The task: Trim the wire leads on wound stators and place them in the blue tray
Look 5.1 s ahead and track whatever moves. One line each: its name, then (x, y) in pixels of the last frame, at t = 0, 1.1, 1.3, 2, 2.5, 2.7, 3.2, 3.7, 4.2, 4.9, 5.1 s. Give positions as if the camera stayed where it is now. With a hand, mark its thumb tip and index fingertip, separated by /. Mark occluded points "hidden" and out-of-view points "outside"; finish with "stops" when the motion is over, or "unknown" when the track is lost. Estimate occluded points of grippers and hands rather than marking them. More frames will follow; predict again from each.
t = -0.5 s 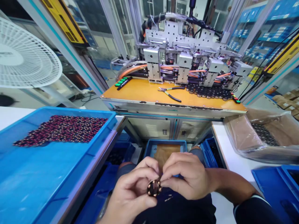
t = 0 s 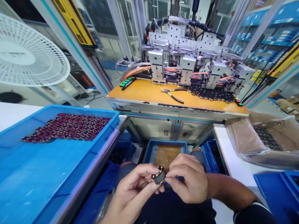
copper-wound stator: (158, 175) (147, 190) (149, 187) (156, 178) (158, 180) (161, 171) (157, 171) (152, 171) (164, 160) (163, 165) (158, 166)
left hand: (157, 184)/(156, 176) (120, 209)/(140, 181) (142, 191)/(156, 186) (149, 180)/(158, 177) (143, 172)/(162, 171) (153, 176)/(163, 173) (158, 178)/(148, 173) (152, 180)/(145, 173) (157, 172)/(154, 157) (161, 171)/(163, 163) (157, 172)/(160, 166)
right hand: (169, 179)/(166, 179) (161, 184)/(155, 191) (159, 186)/(155, 191) (166, 177)/(161, 181) (168, 172)/(164, 177) (169, 168)/(168, 173) (168, 166)/(170, 174) (155, 180)/(150, 174) (169, 164)/(166, 160) (169, 170)/(167, 171) (189, 159)/(187, 161)

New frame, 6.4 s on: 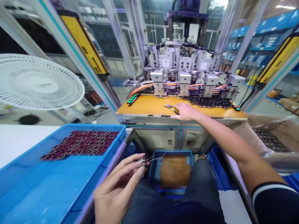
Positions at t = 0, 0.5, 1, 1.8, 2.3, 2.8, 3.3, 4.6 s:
copper-wound stator: (143, 163) (144, 163) (143, 169) (145, 174) (147, 175) (146, 175) (146, 175) (61, 164)
green and black wire cutters: (174, 110) (178, 183) (168, 186) (174, 178) (171, 186) (169, 186) (169, 185) (161, 103)
left hand: (142, 168)/(144, 165) (142, 171)/(144, 167) (141, 178)/(143, 173) (142, 182)/(134, 183) (140, 187)/(125, 188) (140, 191)/(125, 191) (140, 189)/(127, 187) (65, 159)/(63, 159)
right hand: (172, 116)/(175, 111) (181, 206)/(169, 173) (176, 214)/(156, 187) (181, 203)/(163, 171) (184, 213)/(158, 178) (179, 215)/(155, 185) (180, 211)/(160, 199) (159, 104)/(160, 101)

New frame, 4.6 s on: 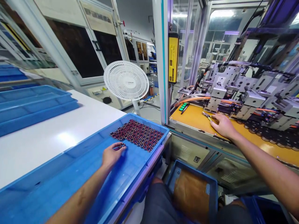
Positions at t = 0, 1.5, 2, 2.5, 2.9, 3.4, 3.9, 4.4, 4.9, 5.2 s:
left hand: (125, 143)/(123, 142) outside unknown

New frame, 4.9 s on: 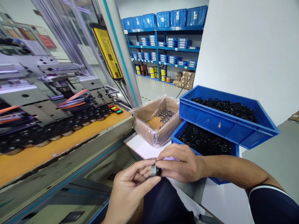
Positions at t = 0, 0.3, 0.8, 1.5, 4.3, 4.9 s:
silver stator core: (154, 170) (154, 169) (153, 170) (153, 173) (144, 180) (137, 174)
black plastic end cap: (158, 170) (158, 169) (158, 171) (157, 173) (141, 180) (133, 176)
left hand: (160, 178)/(157, 163) (161, 177)/(157, 161) (158, 178)/(155, 163) (158, 181)/(155, 163) (151, 185)/(140, 182) (143, 179)/(141, 167)

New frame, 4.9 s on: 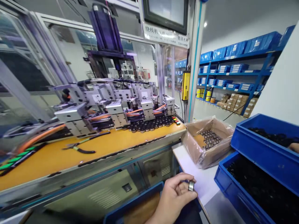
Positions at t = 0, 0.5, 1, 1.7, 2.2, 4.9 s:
silver stator core: (192, 186) (198, 187) (209, 199) (213, 201) (215, 201) hidden
black plastic end cap: (189, 185) (195, 187) (206, 198) (211, 202) (215, 206) hidden
black plastic end cap: hidden (233, 166) (215, 199) (218, 204) (215, 196) hidden
left hand: (197, 195)/(194, 180) (206, 201)/(201, 183) (219, 214)/(214, 193) (225, 219)/(215, 196) (215, 208)/(216, 196) unknown

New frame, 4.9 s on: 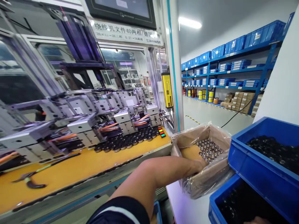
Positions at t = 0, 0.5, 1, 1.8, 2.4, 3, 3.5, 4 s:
silver stator core: hidden hidden (189, 156) outside outside outside outside outside

